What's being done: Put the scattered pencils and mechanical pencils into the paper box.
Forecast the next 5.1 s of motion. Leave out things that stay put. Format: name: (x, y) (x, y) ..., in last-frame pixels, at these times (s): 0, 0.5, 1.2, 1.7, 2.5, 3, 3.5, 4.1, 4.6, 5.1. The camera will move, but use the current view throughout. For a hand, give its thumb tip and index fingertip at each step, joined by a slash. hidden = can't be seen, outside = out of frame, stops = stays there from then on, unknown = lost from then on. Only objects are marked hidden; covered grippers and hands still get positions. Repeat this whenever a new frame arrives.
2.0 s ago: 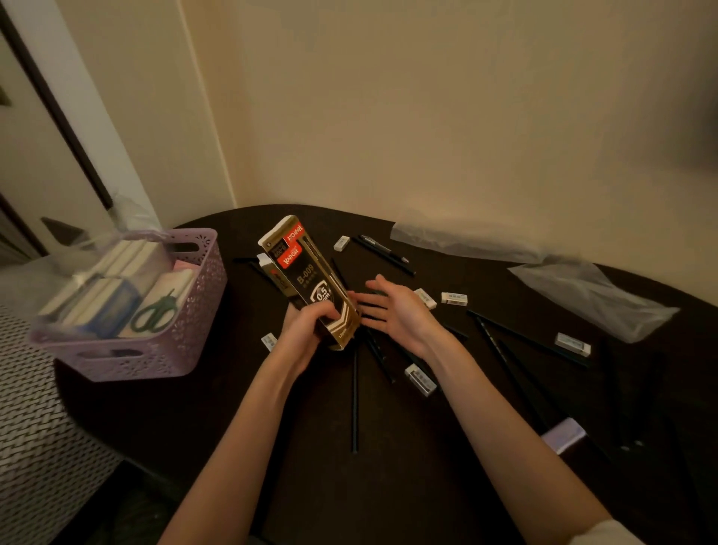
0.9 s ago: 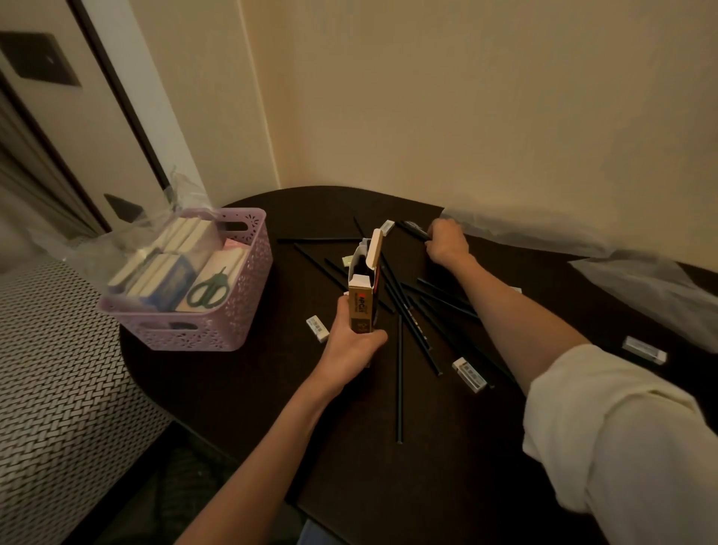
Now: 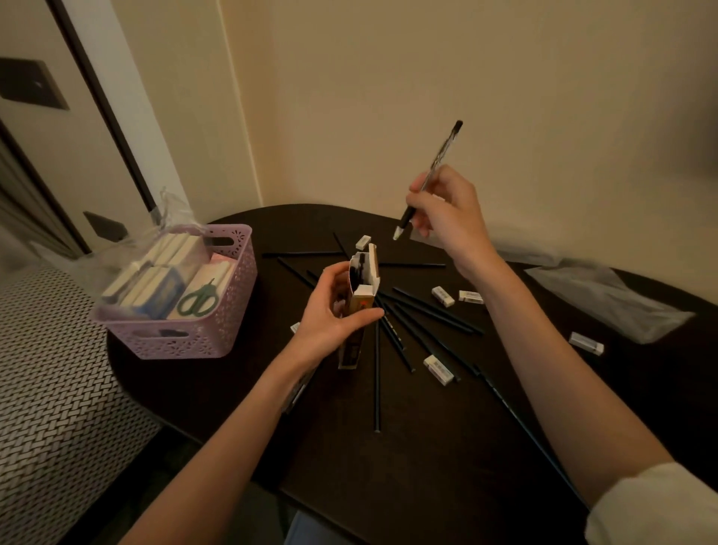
clear and black mechanical pencil: (429, 180) (381, 221) (376, 252) (380, 263) (380, 268) (375, 279) (368, 292) (366, 295) hidden hidden
left hand: (381, 312)/(359, 264) (401, 310)/(347, 270) (400, 312)/(346, 278) (398, 314)/(345, 280) (401, 316)/(346, 282) (398, 314)/(346, 283) (396, 316)/(344, 284) (396, 315)/(344, 284) (398, 316)/(346, 282) (402, 315)/(352, 276)
right hand: (412, 191)/(411, 187) (367, 231)/(368, 223) (361, 257)/(369, 259) (374, 254)/(368, 247) (368, 273)/(369, 270) (366, 294)/(358, 291) (356, 283)/(356, 282) (371, 290)/(364, 286) (369, 296)/(360, 299) (372, 285)/(365, 283)

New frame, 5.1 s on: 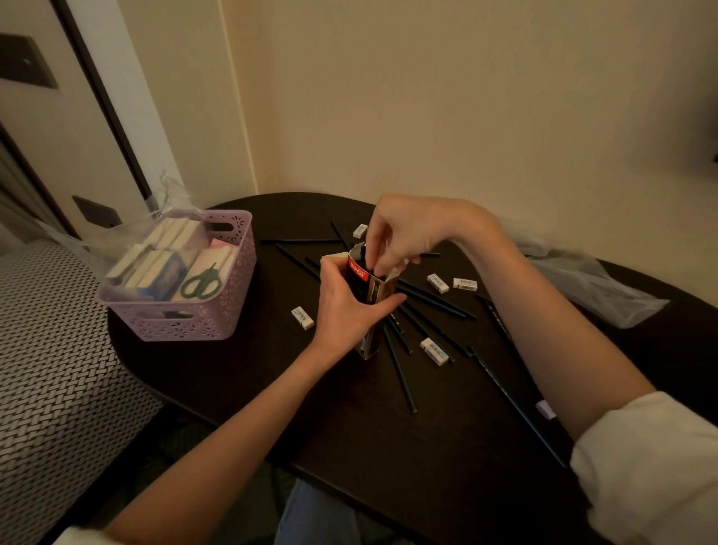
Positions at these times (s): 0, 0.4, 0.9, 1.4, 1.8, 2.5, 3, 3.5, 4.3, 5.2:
black and gold paper box: (369, 297) (368, 297) (370, 297) (365, 302) (358, 301) (353, 287) (360, 295) (379, 311) (384, 308) (389, 305)
clear and black mechanical pencil: hidden hidden hidden (313, 370) (313, 370) (327, 381) (472, 266) (460, 217) (421, 229) (412, 219)
left hand: (402, 298)/(355, 260) (401, 299)/(354, 262) (403, 294)/(357, 257) (391, 301)/(355, 263) (378, 300)/(362, 258) (369, 292)/(350, 253) (386, 290)/(348, 254) (419, 314)/(364, 269) (401, 312)/(390, 265) (405, 320)/(396, 266)
right hand: (376, 268)/(369, 266) (353, 253)/(360, 252) (359, 254)/(358, 255) (366, 225)/(373, 230) (365, 345)/(371, 351) (329, 386)/(321, 376) (477, 236)/(470, 254) (483, 187)/(468, 201) (422, 196)/(420, 210) (403, 195)/(401, 210)

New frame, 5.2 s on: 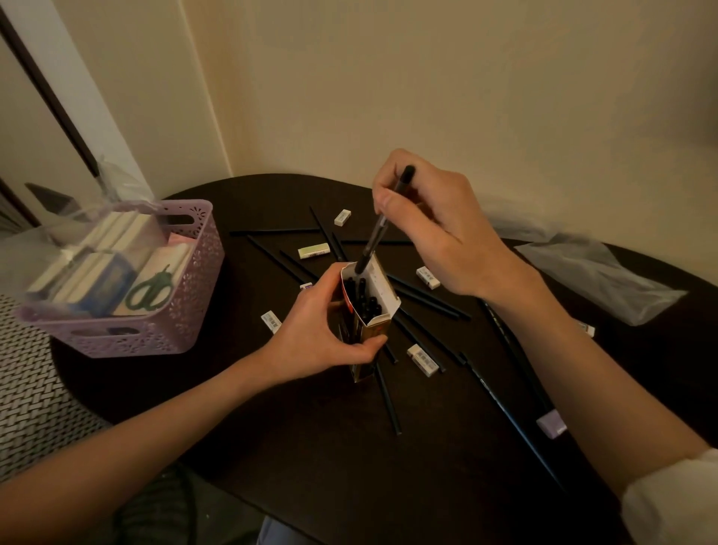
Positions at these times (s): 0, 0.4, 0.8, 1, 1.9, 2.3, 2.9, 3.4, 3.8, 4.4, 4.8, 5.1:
black and gold paper box: (366, 318) (365, 319) (365, 318) (363, 318) (363, 323) (362, 323) (363, 321) (364, 326) (364, 331) stops
clear and black mechanical pencil: (381, 225) (372, 246) (371, 256) (368, 263) (363, 290) (364, 277) hidden hidden hidden hidden hidden hidden
left hand: (384, 335)/(375, 269) (384, 337)/(375, 271) (384, 337)/(375, 269) (384, 336)/(375, 271) (386, 325)/(373, 273) (385, 323)/(373, 269) (388, 321)/(373, 270) (389, 324)/(372, 266) (397, 316)/(360, 251) (386, 290)/(371, 255) (391, 319)/(356, 253) (395, 315)/(368, 258)
right hand: (373, 188)/(372, 207) (356, 217)/(355, 233) (350, 229)/(355, 244) (352, 243)/(354, 257) (357, 296)/(349, 306) (352, 283)/(355, 277) (359, 281)/(358, 281) (361, 269)/(354, 265) (361, 266)/(364, 227) (377, 253)/(360, 240) (373, 265)/(359, 246) (370, 274)/(356, 254)

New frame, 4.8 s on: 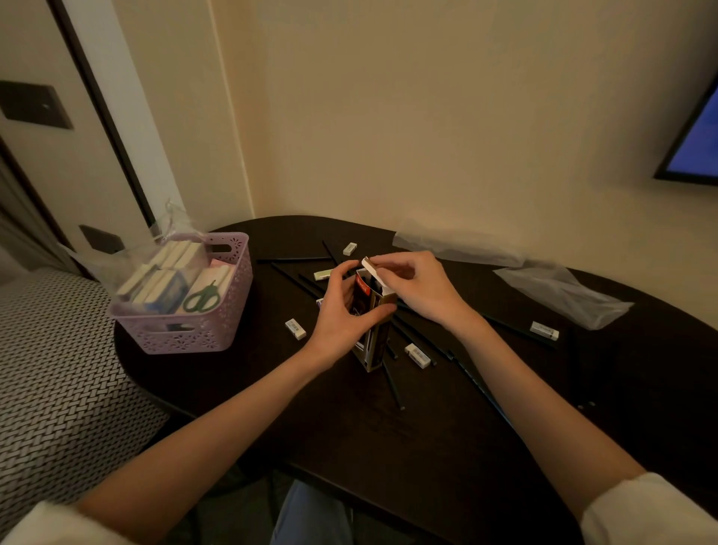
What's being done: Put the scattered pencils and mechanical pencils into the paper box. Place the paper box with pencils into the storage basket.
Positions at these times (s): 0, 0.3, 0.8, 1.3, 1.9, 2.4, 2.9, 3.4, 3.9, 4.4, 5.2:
black and gold paper box: (372, 320) (371, 323) (364, 324) (365, 324) (368, 325) (323, 297) (224, 228) (205, 263) (195, 281) (203, 275) (196, 281)
left hand: (390, 311)/(364, 264) (393, 308)/(372, 268) (353, 275)/(367, 274) (355, 273)/(371, 281) (366, 308)/(365, 273) (315, 271)/(310, 250) (201, 195)/(189, 178) (194, 238)/(199, 247) (186, 262)/(193, 265) (198, 307)/(198, 293) (328, 280)/(328, 258)
right hand: (376, 270)/(365, 257) (374, 277)/(364, 263) (363, 285)/(353, 273) (366, 303)/(359, 271) (364, 344)/(369, 320) (325, 315)/(328, 287) (221, 240)/(232, 222) (195, 265)/(220, 240) (202, 270)/(210, 263) (205, 290)/(210, 271) (407, 288)/(408, 277)

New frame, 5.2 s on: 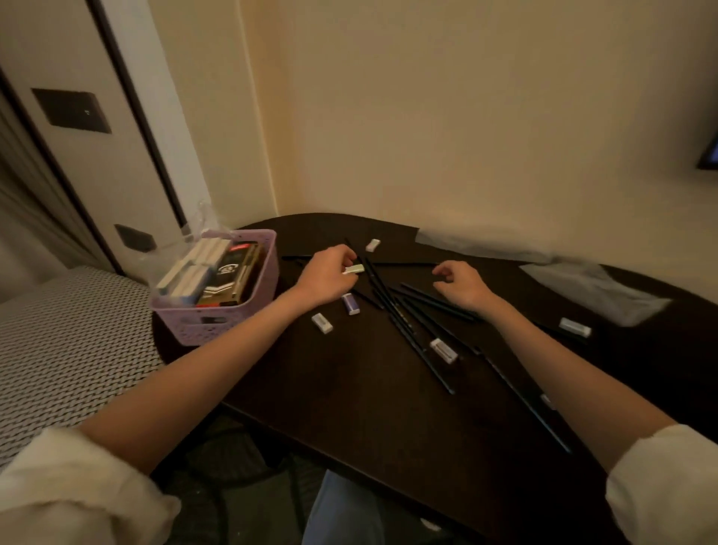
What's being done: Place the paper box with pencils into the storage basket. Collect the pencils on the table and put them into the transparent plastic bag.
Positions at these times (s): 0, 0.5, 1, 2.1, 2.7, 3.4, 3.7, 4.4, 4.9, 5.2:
transparent plastic bag: (482, 244) (482, 244) (476, 240) (426, 222) (385, 232) (322, 257) (327, 285) (326, 292) (331, 288) (332, 285)
bunch of dark pencils: (413, 334) (413, 334) (413, 334) (413, 334) (413, 334) (412, 330) (416, 332) (399, 308) (395, 299) (398, 284)
left hand: (356, 274)/(355, 253) (437, 272)/(439, 248) (434, 255)/(436, 227) (377, 171)/(376, 167) (348, 190)/(350, 189) (294, 233)/(293, 237) (301, 264)/(301, 263) (303, 282)/(302, 270) (308, 276)/(307, 262) (307, 270)/(306, 259)
right hand: (434, 283)/(434, 272) (516, 275)/(524, 249) (505, 258)/(505, 227) (479, 247)/(477, 244) (434, 251)/(442, 236) (415, 355)/(417, 345) (416, 351)/(423, 344) (398, 312)/(402, 303) (394, 314)/(403, 313) (395, 289)/(398, 285)

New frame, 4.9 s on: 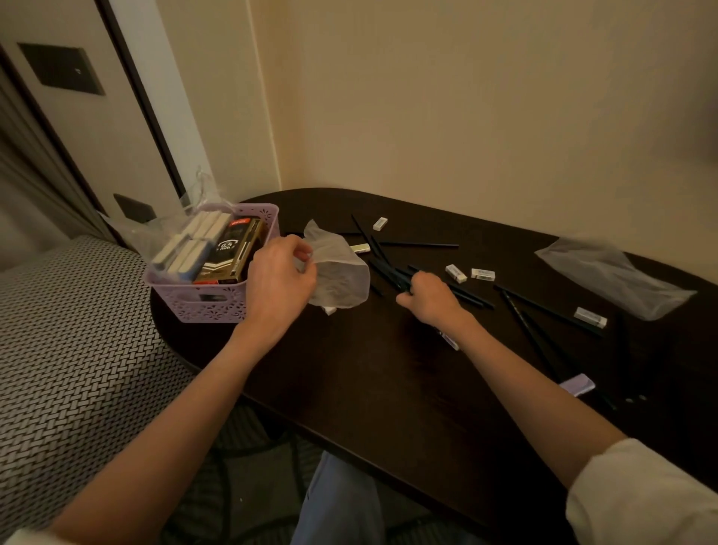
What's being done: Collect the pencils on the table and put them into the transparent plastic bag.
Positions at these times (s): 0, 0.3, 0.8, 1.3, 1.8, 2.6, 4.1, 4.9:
transparent plastic bag: (334, 269) (336, 265) (320, 254) (305, 256) (305, 253) (349, 256) (327, 230) (301, 262)
bunch of dark pencils: (402, 282) (405, 266) (394, 277) (375, 246) (358, 254) (424, 264) (336, 242) (295, 266)
left hand: (310, 255)/(310, 241) (309, 249)/(309, 237) (292, 238)/(292, 229) (275, 237)/(278, 230) (274, 235)/(278, 226) (325, 234)/(322, 222) (310, 208)/(315, 208) (273, 228)/(281, 230)
right hand: (400, 297)/(410, 297) (402, 271)/(405, 267) (387, 286)/(395, 283) (367, 247)/(370, 245) (354, 271)/(357, 265) (397, 252)/(382, 260) (331, 232)/(325, 224) (353, 251)/(347, 250)

